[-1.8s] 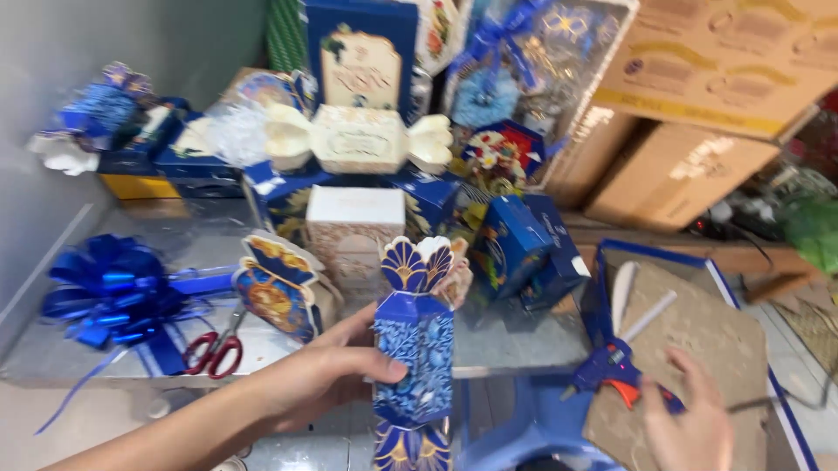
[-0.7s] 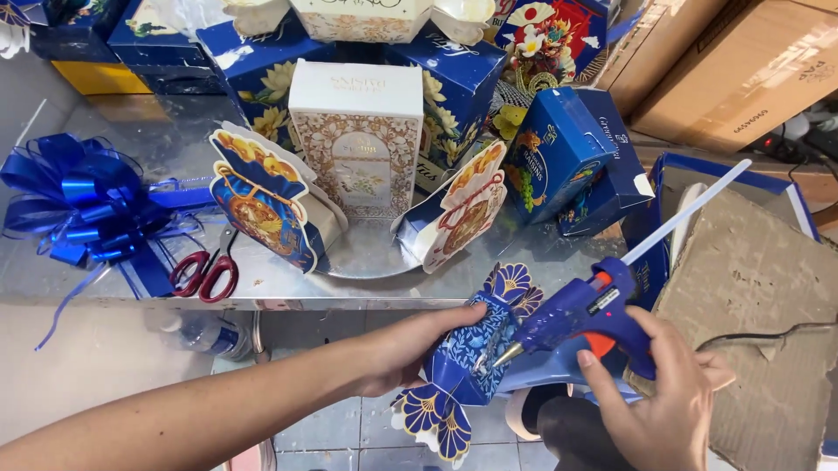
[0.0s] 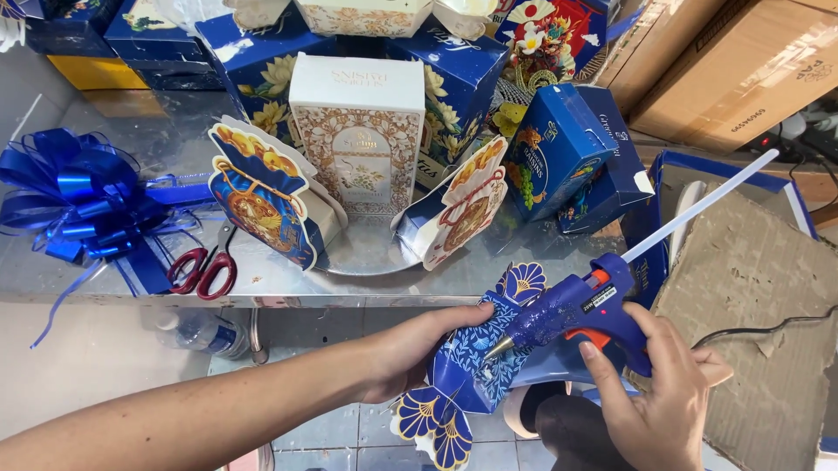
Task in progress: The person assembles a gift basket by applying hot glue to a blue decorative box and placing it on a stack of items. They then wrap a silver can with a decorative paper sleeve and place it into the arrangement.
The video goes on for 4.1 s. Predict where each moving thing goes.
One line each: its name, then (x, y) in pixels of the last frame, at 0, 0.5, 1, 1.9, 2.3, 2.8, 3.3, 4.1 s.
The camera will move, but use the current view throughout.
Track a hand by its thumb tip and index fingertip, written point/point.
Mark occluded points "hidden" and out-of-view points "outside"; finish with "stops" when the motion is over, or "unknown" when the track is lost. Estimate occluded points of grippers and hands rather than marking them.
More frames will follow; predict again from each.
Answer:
blue floral candy-shaped box: (478, 357) (476, 355) (475, 358) (472, 357) (465, 337) stops
blue hot glue gun: (589, 305) (595, 303) (607, 294) (627, 286) (603, 311) (599, 308) (611, 301) (627, 288)
left hand: (494, 310)/(512, 332) (491, 307)/(509, 337) (489, 308)/(508, 334) (483, 308)/(503, 342) (469, 291)/(494, 320) stops
right hand: (586, 346)/(622, 312) (593, 341)/(630, 310) (604, 334)/(641, 307) (616, 328)/(664, 302) (598, 346)/(639, 314) (598, 342)/(633, 312) (614, 334)/(648, 312) (627, 326)/(666, 303)

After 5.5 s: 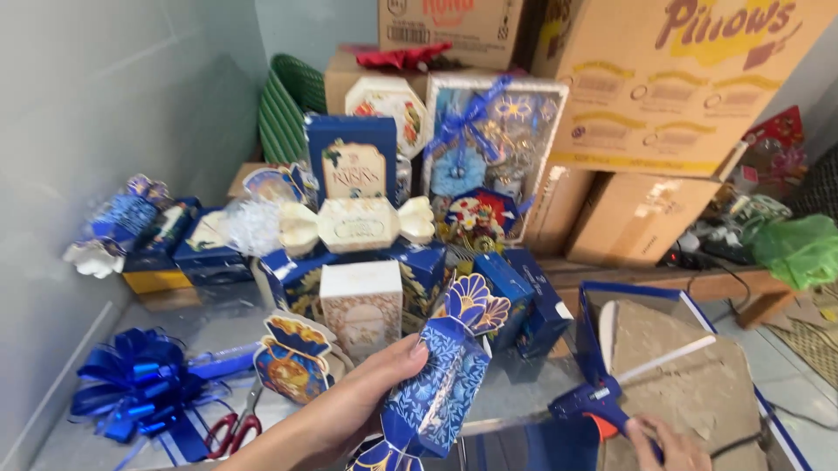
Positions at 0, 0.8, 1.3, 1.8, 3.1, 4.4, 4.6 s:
blue floral candy-shaped box: (439, 386) (357, 76) (363, 88) (363, 90) (363, 106) stops
left hand: (431, 344)/(455, 339) (354, 100)/(373, 4) (362, 115)/(376, 34) (362, 117)/(376, 41) (356, 130)/(377, 60) (362, 131)/(379, 64) (364, 132)/(380, 65)

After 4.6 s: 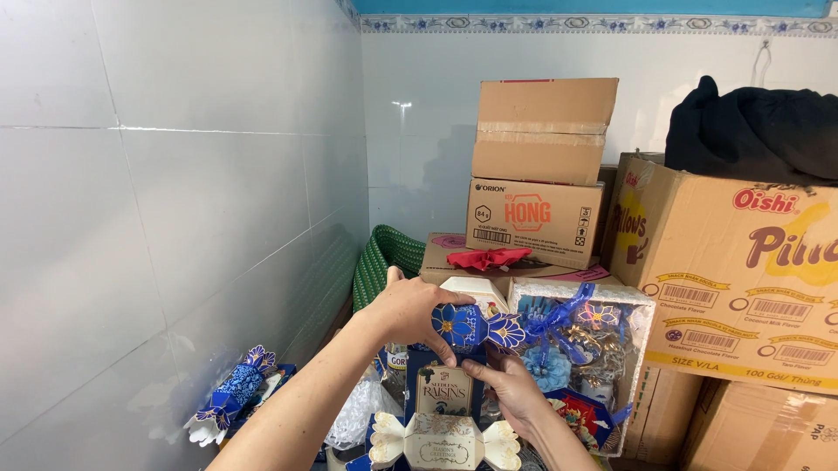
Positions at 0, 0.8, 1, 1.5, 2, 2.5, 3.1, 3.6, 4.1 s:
left hand: (457, 372)/(473, 301) (463, 370)/(475, 301) (461, 370)/(476, 302) (461, 370)/(473, 305) (379, 293)/(388, 291) (407, 370)/(411, 363) (426, 356)/(399, 374) (389, 364)/(380, 374) (403, 370)/(410, 355)

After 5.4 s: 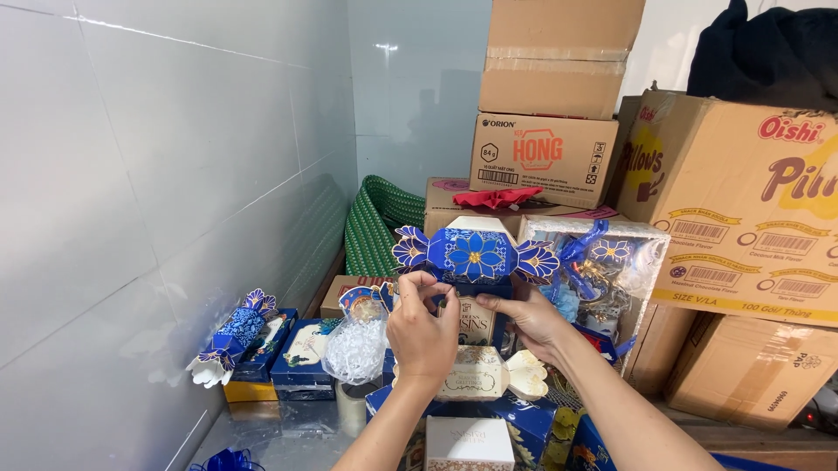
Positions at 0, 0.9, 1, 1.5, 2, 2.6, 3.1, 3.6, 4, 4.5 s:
left hand: (446, 296)/(433, 287) (440, 293)/(427, 289) (430, 294)/(417, 292) (445, 296)/(433, 289) (446, 293)/(442, 290) (453, 313)/(435, 303) (496, 367)/(464, 351) outside outside outside
right hand: (470, 300)/(496, 269) (469, 300)/(495, 270) (470, 302)/(493, 271) (468, 301)/(490, 272) (467, 299)/(488, 268) (467, 297)/(485, 273) (539, 336)/(555, 299) outside outside outside

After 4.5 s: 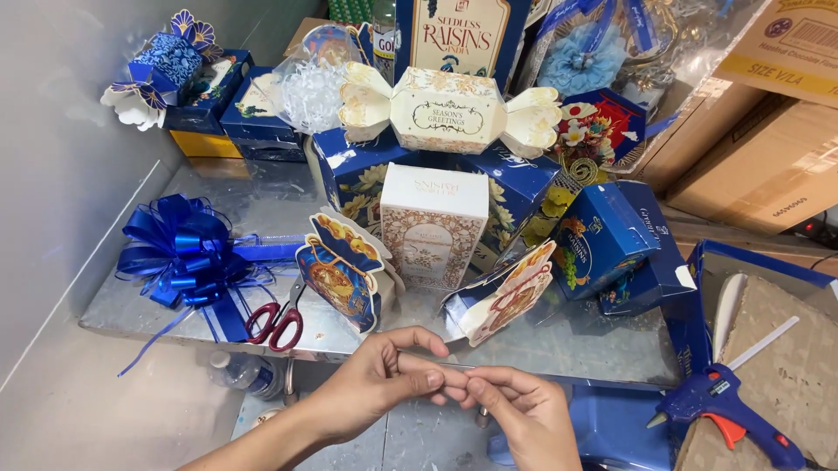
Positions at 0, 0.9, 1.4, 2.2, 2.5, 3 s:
left hand: (442, 377)/(444, 363) (433, 366)/(454, 339) (434, 366)/(457, 335) (437, 368)/(462, 365) (441, 388)/(467, 361) (469, 391)/(472, 387)
right hand: (471, 382)/(461, 373) (497, 363)/(487, 361) (510, 355)/(487, 350) (510, 359)/(484, 362) (507, 361)/(482, 364) (487, 369)/(467, 378)

